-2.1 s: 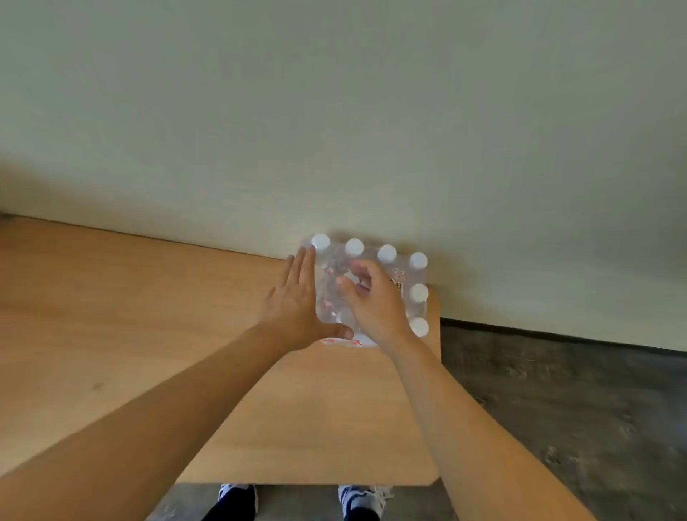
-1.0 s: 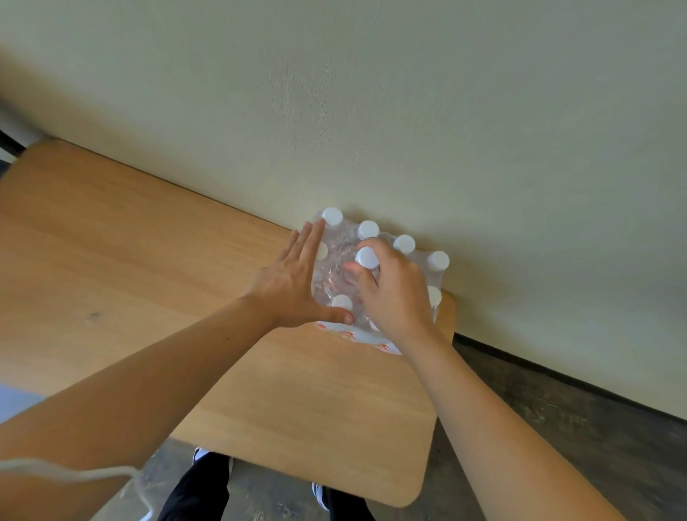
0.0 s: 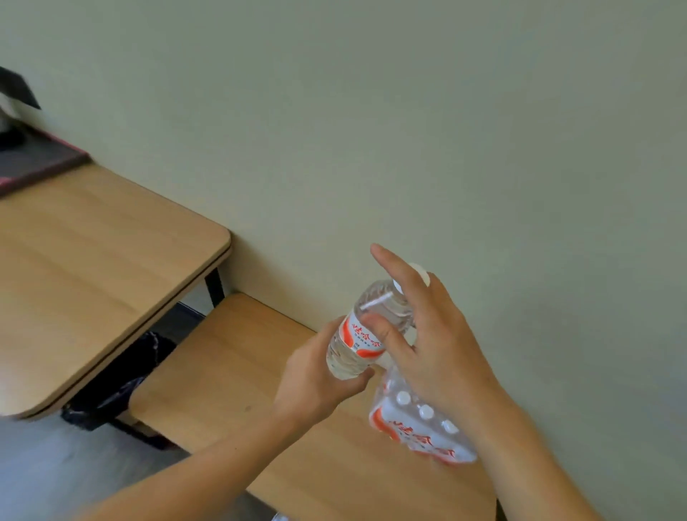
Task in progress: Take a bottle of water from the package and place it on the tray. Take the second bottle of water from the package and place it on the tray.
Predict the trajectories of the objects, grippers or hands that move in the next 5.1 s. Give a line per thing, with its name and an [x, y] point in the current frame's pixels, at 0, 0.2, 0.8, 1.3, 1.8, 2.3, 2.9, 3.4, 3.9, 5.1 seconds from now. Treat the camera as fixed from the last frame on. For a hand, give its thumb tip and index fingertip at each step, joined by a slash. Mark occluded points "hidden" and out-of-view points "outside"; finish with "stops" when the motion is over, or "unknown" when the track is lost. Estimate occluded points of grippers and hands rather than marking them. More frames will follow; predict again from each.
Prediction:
clear water bottle with white cap and red label: [370, 325] [300, 367] outside outside outside [17, 161] [24, 157] stops
left hand: [375, 375]/[356, 325] [314, 426]/[291, 364] outside outside outside [30, 180]/[27, 174] [22, 169]/[36, 168] [13, 200]/[12, 187] [10, 316]/[19, 304] [455, 403]/[445, 387]
right hand: [367, 313]/[373, 251] [283, 370]/[278, 326] outside outside outside outside outside outside [2, 220]/[25, 208] [484, 409]/[484, 398]

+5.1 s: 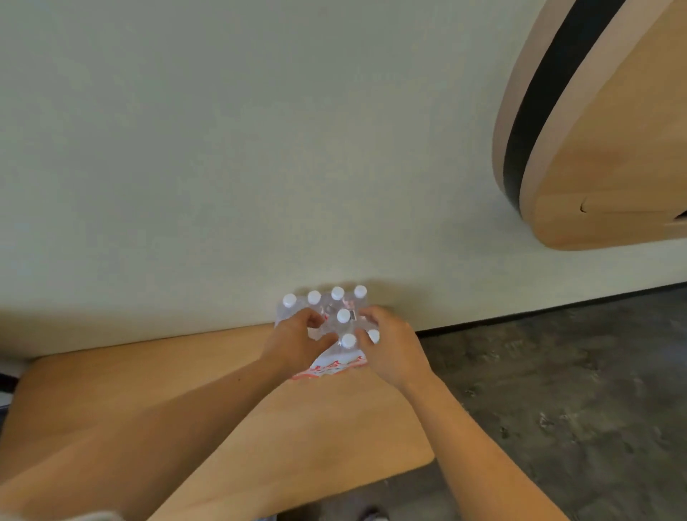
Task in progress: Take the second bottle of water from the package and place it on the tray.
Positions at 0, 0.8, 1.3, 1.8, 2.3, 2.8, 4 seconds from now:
clear water bottle with white cap and red label: [342, 323] [340, 320] [340, 308] [297, 276] [22, 464] hidden hidden
left hand: [335, 333]/[322, 321] [341, 334]/[304, 301] [342, 334]/[309, 299] [323, 311]/[283, 263] [147, 487]/[58, 409] unknown
right hand: [357, 328]/[355, 314] [338, 319]/[331, 313] [342, 307]/[333, 300] [299, 241]/[276, 242] outside unknown

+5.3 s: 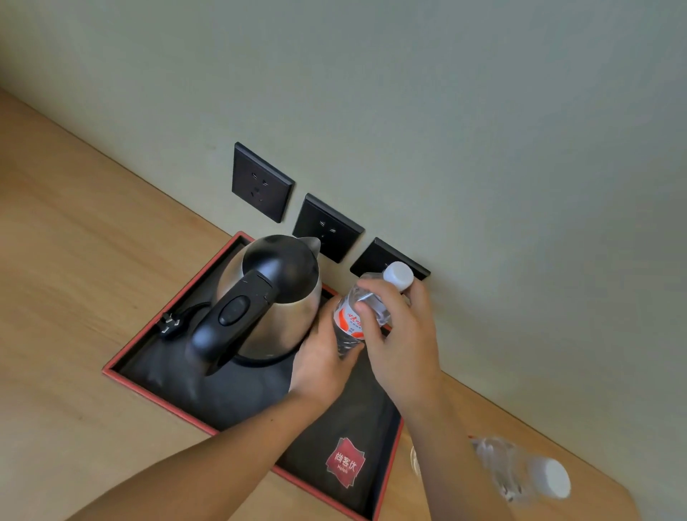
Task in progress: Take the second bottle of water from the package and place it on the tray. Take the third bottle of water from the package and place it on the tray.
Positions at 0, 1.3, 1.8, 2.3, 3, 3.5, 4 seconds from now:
clear water bottle with white cap and red label: [496, 468] [496, 468] [483, 467] [487, 446] [407, 351] [403, 342] [402, 345]
left hand: [362, 343]/[341, 296] outside/[416, 417] [488, 491]/[458, 437] [488, 473]/[458, 408] [405, 378]/[392, 335] [407, 372]/[386, 329] [412, 380]/[386, 332]
right hand: [359, 307]/[360, 281] [533, 435]/[526, 402] [518, 487]/[530, 447] [545, 462]/[538, 431] [446, 345]/[437, 319] [432, 332]/[428, 309] [430, 335]/[425, 304]

